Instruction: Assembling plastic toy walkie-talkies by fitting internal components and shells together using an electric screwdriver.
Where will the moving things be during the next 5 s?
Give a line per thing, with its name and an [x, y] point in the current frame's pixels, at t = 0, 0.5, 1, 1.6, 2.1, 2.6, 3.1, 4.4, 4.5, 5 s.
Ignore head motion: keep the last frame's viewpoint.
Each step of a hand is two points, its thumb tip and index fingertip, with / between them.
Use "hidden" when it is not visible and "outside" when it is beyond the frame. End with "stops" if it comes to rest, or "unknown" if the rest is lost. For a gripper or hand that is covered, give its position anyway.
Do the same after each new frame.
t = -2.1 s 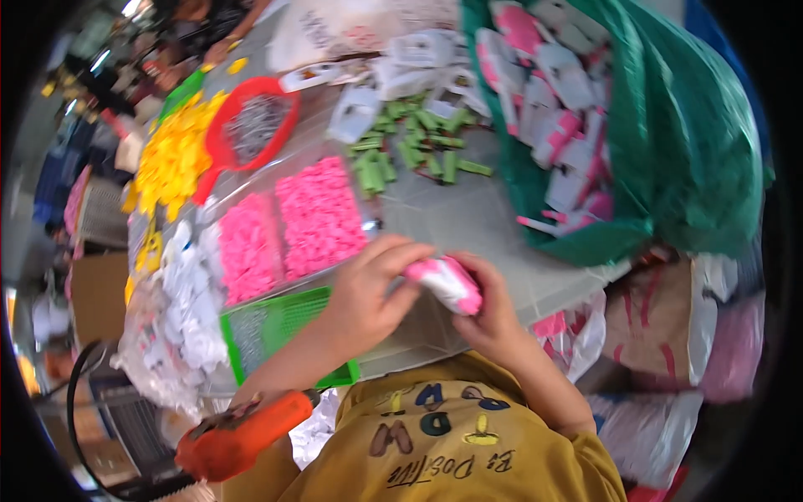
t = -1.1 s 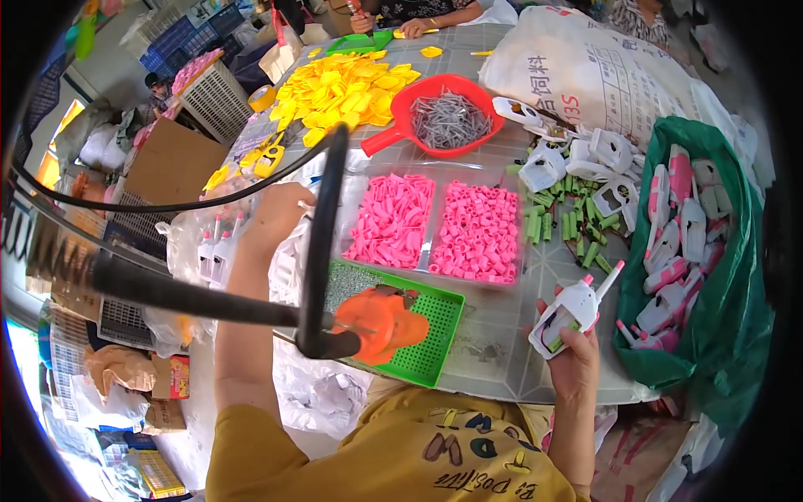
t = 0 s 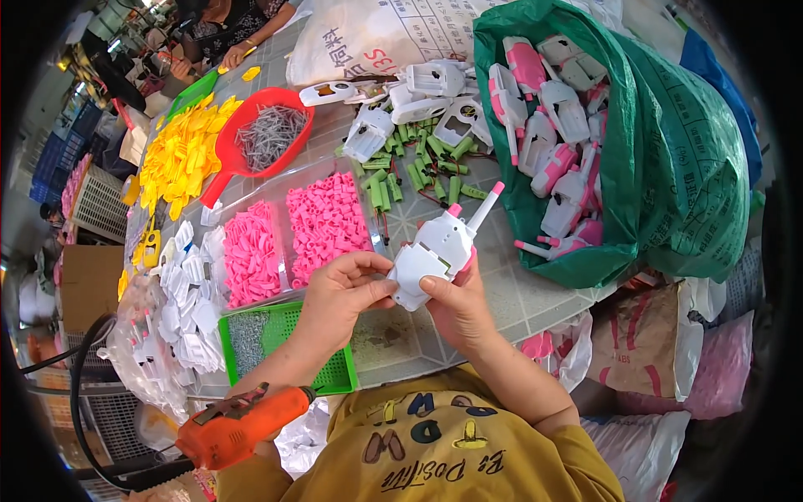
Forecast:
pink and white toy walkie-talkie: [433, 257] [436, 258] [435, 257] [456, 257] [435, 293] [430, 295] [409, 302] [390, 305] [397, 299] [433, 315]
orange electric screwdriver: [241, 427] [241, 427] [241, 427] [241, 427] [219, 360] [222, 339] [225, 351] [228, 396] [239, 432] [251, 425]
white plastic battery cover: [417, 275] [421, 275] [422, 273] [444, 275] [433, 310] [412, 299] [394, 304] [374, 304] [381, 293] [418, 309]
left hand: [388, 280]/[388, 264] [392, 280]/[393, 262] [395, 280]/[396, 263] [335, 317]/[357, 298] [257, 355]/[244, 327] [268, 326]/[249, 315] [269, 331]/[246, 321] [281, 382]/[325, 378] [213, 382]/[308, 386] [406, 330]/[414, 295]
right hand: [421, 282]/[438, 224] [421, 280]/[440, 225] [418, 280]/[438, 226] [447, 263]/[451, 227] [425, 302]/[461, 257] [441, 313]/[471, 297] [415, 329]/[393, 299] [403, 327]/[386, 291] [408, 320]/[395, 282] [432, 334]/[431, 290]

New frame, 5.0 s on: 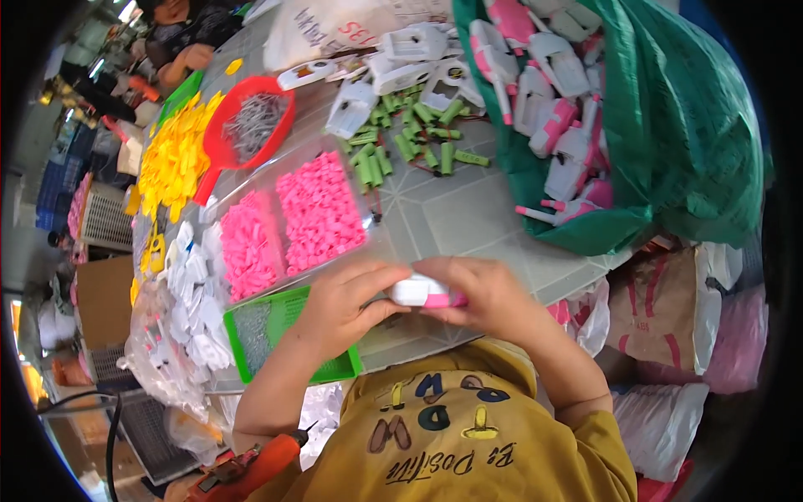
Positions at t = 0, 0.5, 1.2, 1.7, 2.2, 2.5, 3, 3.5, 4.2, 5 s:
pink and white toy walkie-talkie: [427, 292] [557, 314] hidden hidden hidden hidden hidden hidden hidden hidden
pink and white toy walkie-talkie: [570, 163] [570, 163] [570, 163] [579, 155] [463, 254] [461, 246] [462, 245] [440, 256] [435, 262] [427, 269]
left hand: [400, 311]/[404, 273] [426, 314]/[435, 296] [453, 311]/[459, 301] [416, 293]/[414, 283] [372, 185]/[377, 180] [377, 189]/[382, 190] [417, 222]/[424, 212] [395, 273]/[395, 261] [392, 269]/[403, 260] [396, 274]/[419, 262]
right hand: [429, 312]/[422, 266] [557, 344]/[561, 324] [553, 219]/[565, 203] [573, 151]/[607, 128] [463, 245]/[469, 213] [468, 242]/[464, 212] [472, 252]/[464, 211] [439, 263]/[438, 220] [426, 266]/[430, 230] [420, 272]/[417, 239]

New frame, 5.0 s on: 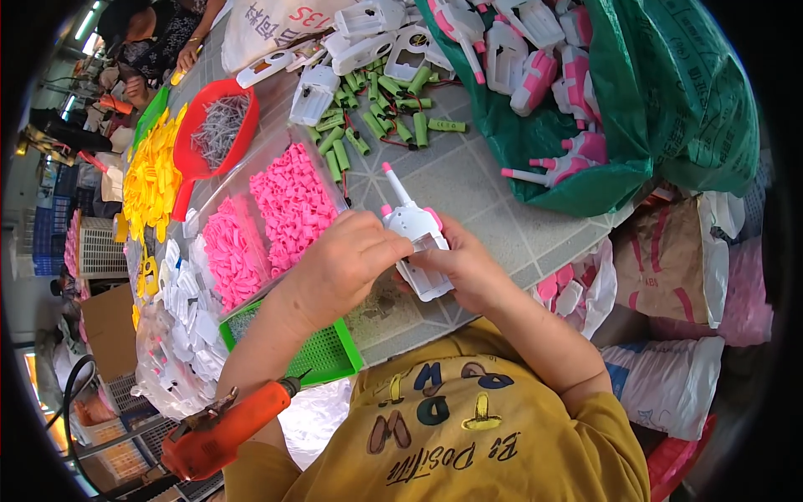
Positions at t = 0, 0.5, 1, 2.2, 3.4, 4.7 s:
pink and white toy walkie-talkie: [419, 251] [420, 254] [420, 249] [434, 227] [438, 220] [396, 231]
green battery with wire: hidden hidden hidden [417, 250] [447, 243] [419, 246]
left hand: [383, 262]/[406, 247] [388, 262]/[409, 247] [393, 269]/[414, 251] [415, 260]/[411, 230] [418, 260]/[388, 211] [299, 249]/[284, 226]
right hand: [411, 256]/[405, 220] [413, 268]/[399, 226] [413, 260]/[406, 219] [438, 258]/[437, 185] [437, 248]/[436, 179] [407, 260]/[390, 182]

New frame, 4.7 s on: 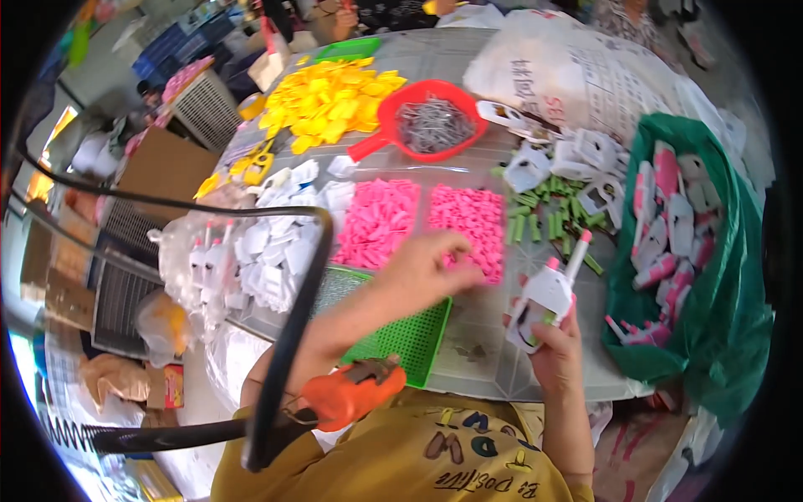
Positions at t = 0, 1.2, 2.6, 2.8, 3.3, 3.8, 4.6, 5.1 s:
pink and white toy walkie-talkie: [542, 309] [540, 286] [559, 290] [560, 287] [562, 297] [541, 301] [494, 325] [484, 334]
orange electric screwdriver: [348, 394] [348, 394] [348, 394] [348, 394] [348, 394] [348, 394] [346, 381] [319, 281]
white plastic battery cover: hidden [528, 269] [545, 299] [546, 297] [548, 311] [526, 299] [478, 318] [468, 327]
green battery with wire: [542, 328] [527, 304] hidden hidden hidden hidden hidden hidden
left hand: [465, 271]/[460, 245] [504, 283]/[533, 250] [528, 322]/[544, 279] [536, 321]/[527, 284] [530, 331]/[530, 298] [513, 288]/[512, 301] [388, 374]/[399, 354] [373, 292]/[364, 271]
right hand: [533, 331]/[549, 275] [529, 307]/[555, 256] [552, 297]/[567, 263] [566, 297]/[568, 260] [561, 319]/[552, 276] [530, 343]/[573, 325] [486, 337]/[485, 306] [471, 352]/[468, 319]

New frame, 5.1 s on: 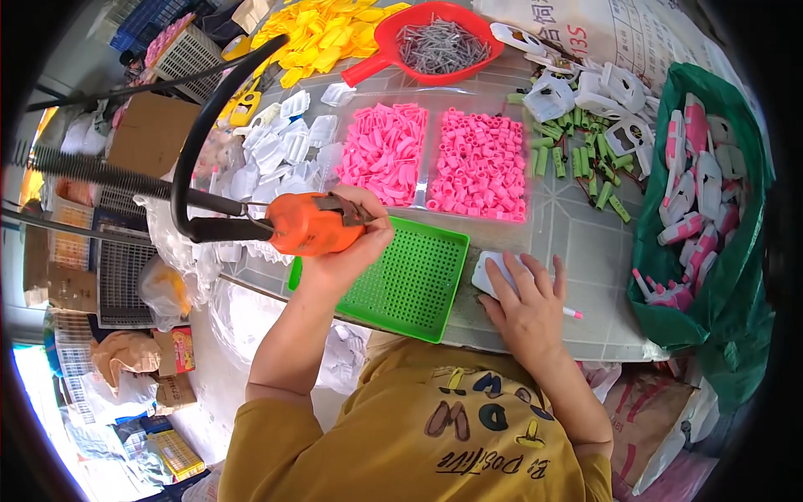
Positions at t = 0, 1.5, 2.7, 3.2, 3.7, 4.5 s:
pink and white toy walkie-talkie: [506, 281] [505, 282] [558, 346] [568, 374] stops
orange electric screwdriver: [316, 223] [428, 237] [371, 349] stops
white plastic battery cover: [488, 272] [499, 272] [562, 337] hidden hidden hidden
left hand: [381, 233]/[370, 208] [503, 279]/[491, 263] [549, 348]/[583, 306] [553, 317]/[569, 312] [569, 326]/[582, 324] [556, 341]/[569, 338]
right hand: [490, 301]/[490, 263] [488, 303]/[494, 267] [548, 367]/[562, 328] [565, 381]/[577, 375] [574, 375]/[568, 371] [561, 391]/[563, 392]

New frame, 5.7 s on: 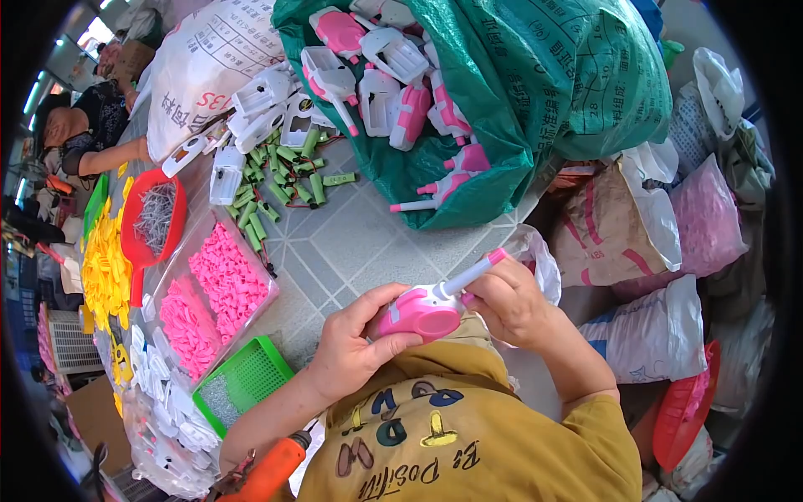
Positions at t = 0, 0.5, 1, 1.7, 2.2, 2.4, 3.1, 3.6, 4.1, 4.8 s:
pink and white toy walkie-talkie: [418, 314] [515, 318] [504, 295] hidden hidden hidden hidden hidden hidden hidden
pink and white toy walkie-talkie: [454, 188] [454, 188] [454, 188] [387, 212] [347, 241] [341, 247] [350, 234] [351, 239] stops
green battery with wire: hidden hidden hidden hidden hidden hidden [291, 242] [295, 268] [288, 283] hidden
left hand: [416, 341]/[406, 292] [427, 357]/[420, 301] [389, 275]/[390, 252] [364, 240]/[349, 233] [267, 242]/[273, 235] [265, 235]/[273, 232] [284, 248]/[292, 234] [307, 270]/[309, 252] [307, 271]/[308, 259] [319, 277]/[312, 259]
right hand: [459, 310]/[458, 289] [531, 288]/[526, 284] [510, 280]/[516, 275] [397, 239]/[379, 194] [350, 203]/[329, 210] [347, 218]/[325, 214] [348, 233]/[334, 202] [335, 246]/[334, 209] [335, 247]/[335, 206] [329, 258]/[333, 209]

